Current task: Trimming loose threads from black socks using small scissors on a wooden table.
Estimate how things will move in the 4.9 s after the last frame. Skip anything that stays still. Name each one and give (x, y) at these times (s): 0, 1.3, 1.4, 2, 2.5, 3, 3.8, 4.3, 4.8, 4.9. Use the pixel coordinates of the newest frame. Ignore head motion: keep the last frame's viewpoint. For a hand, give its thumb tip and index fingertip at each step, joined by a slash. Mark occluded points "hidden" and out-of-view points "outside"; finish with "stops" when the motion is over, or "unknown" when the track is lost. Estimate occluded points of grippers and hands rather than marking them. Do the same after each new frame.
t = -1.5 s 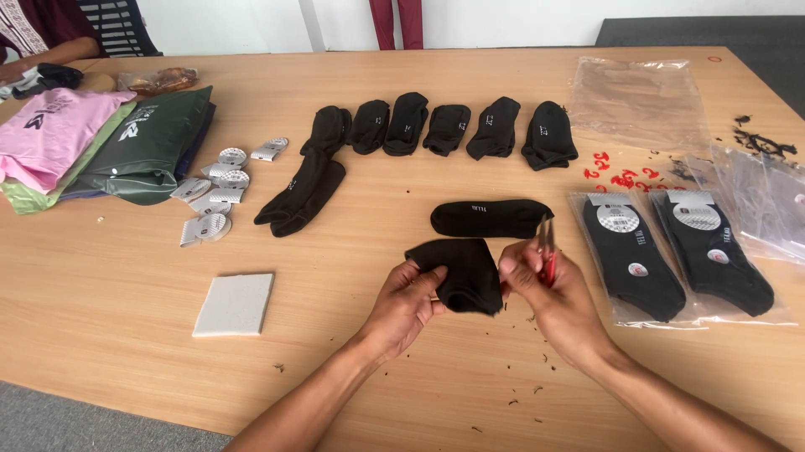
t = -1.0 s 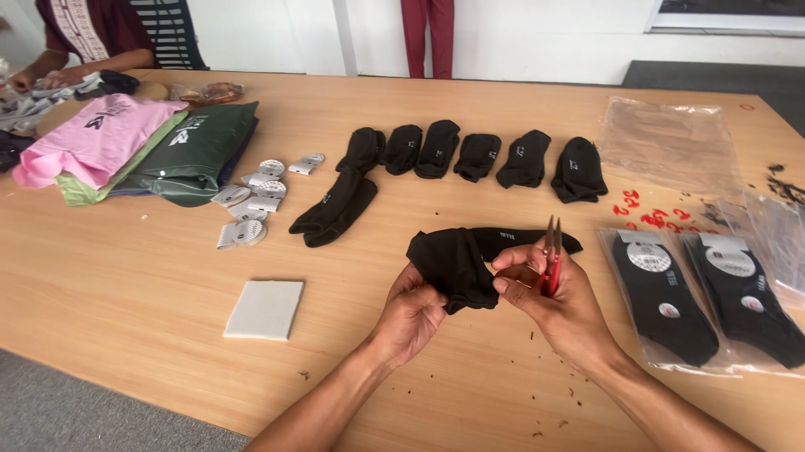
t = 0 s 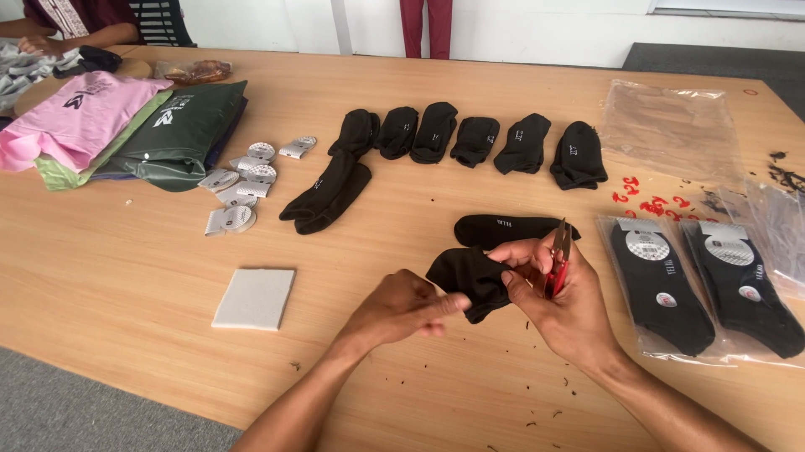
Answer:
black ankle sock with white logo: (470, 280) (480, 332) (477, 329) (475, 327) (476, 344) (479, 350) (490, 319) (482, 322) (491, 342) (490, 342)
red-handled thread snips: (558, 259) (553, 240) (560, 237) (558, 263) (512, 294) (512, 297) (569, 276) (529, 299) stops
left hand: (469, 295)/(440, 325) (478, 293)/(465, 298) (478, 288)/(464, 294) (477, 288)/(470, 292) (478, 290)/(472, 296) (481, 293)/(476, 299) (460, 267)/(475, 290) (458, 287)/(459, 311) (474, 304)/(468, 329) (473, 304)/(472, 327)
right hand: (503, 280)/(542, 274) (502, 274)/(544, 261) (510, 265)/(550, 260) (514, 277)/(546, 282) (503, 290)/(512, 311) (504, 289)/(516, 314) (534, 261)/(562, 290) (518, 294)/(530, 320) (498, 305)/(527, 321) (497, 303)/(529, 320)

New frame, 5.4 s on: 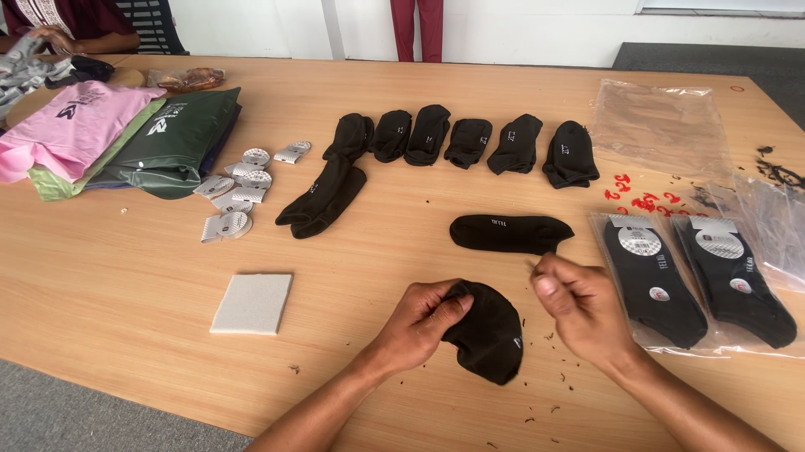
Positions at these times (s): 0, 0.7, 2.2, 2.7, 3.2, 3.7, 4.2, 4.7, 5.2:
black ankle sock with white logo: (487, 330) (484, 259) (514, 250) (512, 266) (519, 240) (511, 232) (534, 273) (532, 239) (494, 231)
red-handled thread snips: (546, 276) (563, 263) (570, 211) (557, 213) (584, 210) (606, 192) (579, 211) (615, 191) (553, 211)
left hand: (469, 297)/(452, 321) (475, 243)/(482, 252) (490, 221)/(484, 227) (485, 216)/(476, 218) (486, 229)/(487, 214) (460, 221)/(477, 216) (496, 287)/(509, 262) (468, 248)/(487, 240) (479, 226)/(475, 214)
right hand: (537, 282)/(545, 307) (500, 271)/(551, 276) (529, 247)/(552, 230) (525, 248)/(540, 239) (557, 220)/(569, 216) (573, 190)/(589, 197) (552, 208)/(540, 214) (583, 197)/(574, 177) (542, 217)/(525, 213)

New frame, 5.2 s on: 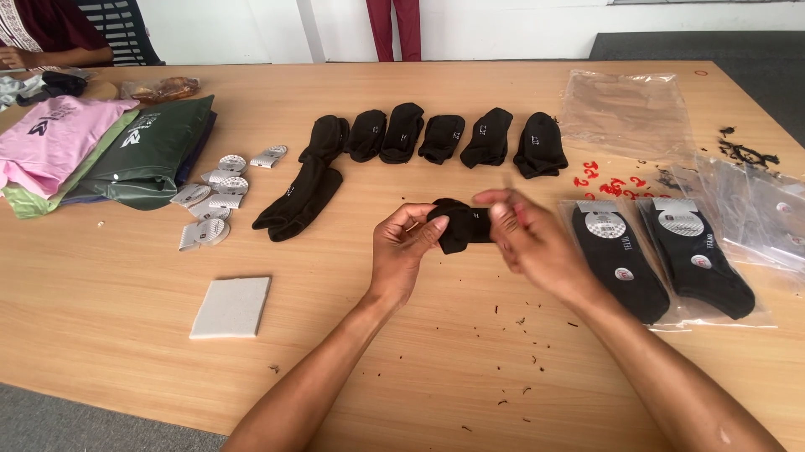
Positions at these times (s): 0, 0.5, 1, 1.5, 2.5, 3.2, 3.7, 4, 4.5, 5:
black ankle sock with white logo: (458, 226) (464, 229) (456, 234) (460, 240) (474, 228) (479, 233) (458, 236) (449, 229) (461, 222) (485, 237)
red-handled thread snips: (512, 203) (533, 192) (510, 227) (517, 213) (544, 188) (559, 193) (535, 210) (542, 202) (551, 198) (573, 182)
left hand: (444, 222)/(440, 210) (447, 235)/(435, 204) (452, 243)/(443, 223) (430, 224)/(431, 214) (476, 263)/(473, 241) (452, 259)/(459, 231) (422, 222)/(435, 212) (419, 221)/(431, 206) (410, 227)/(416, 200) (435, 242)/(436, 220)
right hand: (502, 210)/(486, 207) (506, 198)/(500, 200) (473, 240)/(504, 241) (488, 236)/(504, 217) (514, 199)/(528, 201) (526, 218)/(550, 208) (504, 251)/(531, 224) (499, 247)/(531, 221) (514, 219)/(540, 211) (530, 202)/(560, 196)

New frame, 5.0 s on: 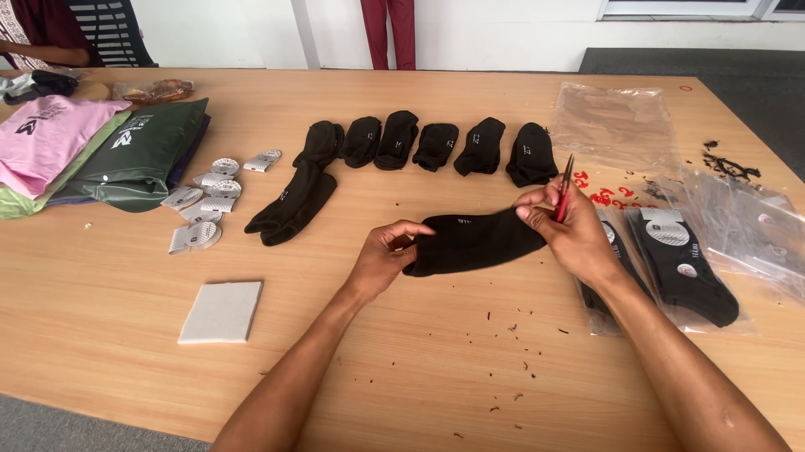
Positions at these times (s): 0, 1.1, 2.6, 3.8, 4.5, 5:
black ankle sock with white logo: (478, 245) (472, 241) (494, 246) (496, 263) (475, 228) (468, 209)
red-handled thread snips: (563, 192) (555, 214) (583, 188) (563, 198) (571, 192) (578, 187)
left hand: (429, 249)/(430, 228) (418, 228)/(419, 238) (425, 253)/(434, 245) (436, 256)/(442, 257) (442, 264)/(431, 207) (411, 209)/(410, 175)
right hand: (522, 211)/(551, 205) (529, 208)/(549, 217) (548, 197)/(572, 203) (528, 230)/(557, 208) (527, 217)/(560, 200) (532, 209)/(564, 199)

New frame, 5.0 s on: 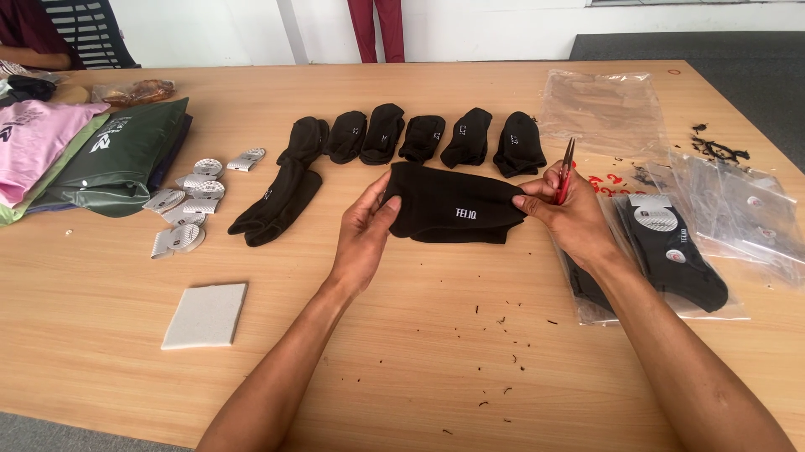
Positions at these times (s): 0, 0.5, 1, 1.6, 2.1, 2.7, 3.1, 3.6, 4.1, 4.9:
black ankle sock with white logo: (453, 201) (405, 199) (477, 257) (496, 229) (476, 205) (465, 207) (465, 219) (463, 213) (464, 220) (454, 226)
red-handled thread snips: (565, 175) (550, 182) (544, 186) (582, 162) (584, 171) (569, 167) (540, 184) (533, 174) (533, 185) (518, 196)
left hand: (394, 204)/(392, 169) (403, 170)/(413, 134) (481, 200)/(472, 140) (462, 236)/(465, 235) (429, 187)/(431, 192) (424, 189)/(417, 184) (430, 198)/(422, 196) (421, 199)/(415, 191) (419, 204)/(419, 200) (407, 202)/(409, 199)
right hand: (518, 199)/(551, 188) (505, 205)/(538, 195) (487, 216)/(531, 196) (535, 182)/(573, 173) (543, 178)/(570, 178) (534, 182)/(557, 177) (523, 201)/(534, 199) (517, 198)/(526, 190) (517, 212)/(525, 206) (505, 219)/(518, 215)

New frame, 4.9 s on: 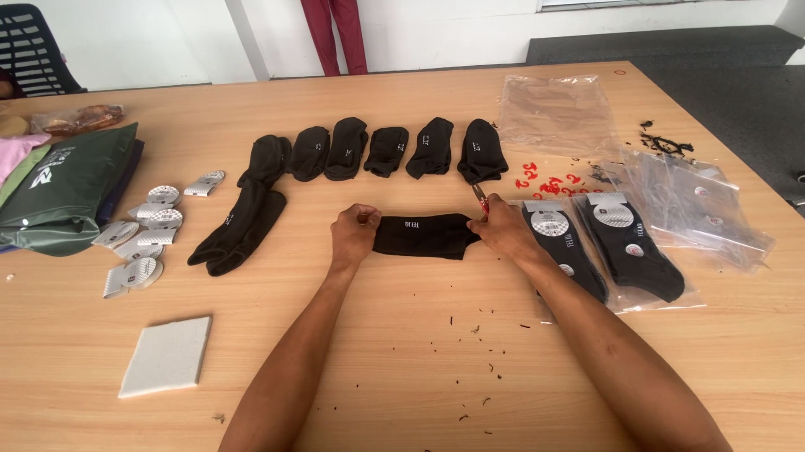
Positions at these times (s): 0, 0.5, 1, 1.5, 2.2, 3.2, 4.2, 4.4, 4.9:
red-handled thread snips: (483, 201) (486, 197) (462, 220) (454, 233) (525, 281) (586, 383) (598, 392) (598, 392) hidden
left hand: (375, 214)/(377, 211) (384, 220)/(387, 218) (421, 245)/(414, 221) (427, 255)/(412, 218) (377, 224)/(370, 236) (382, 228)/(390, 236) (378, 242)/(377, 236) (379, 248)/(374, 237) (287, 234)/(283, 226)
right hand: (472, 224)/(485, 219) (477, 221)/(490, 216) (459, 238)/(473, 226) (465, 248)/(467, 235) (513, 290)/(535, 297) (596, 397)/(584, 366) (398, 257)/(388, 232) (399, 240)/(390, 220) (423, 232)/(407, 216)

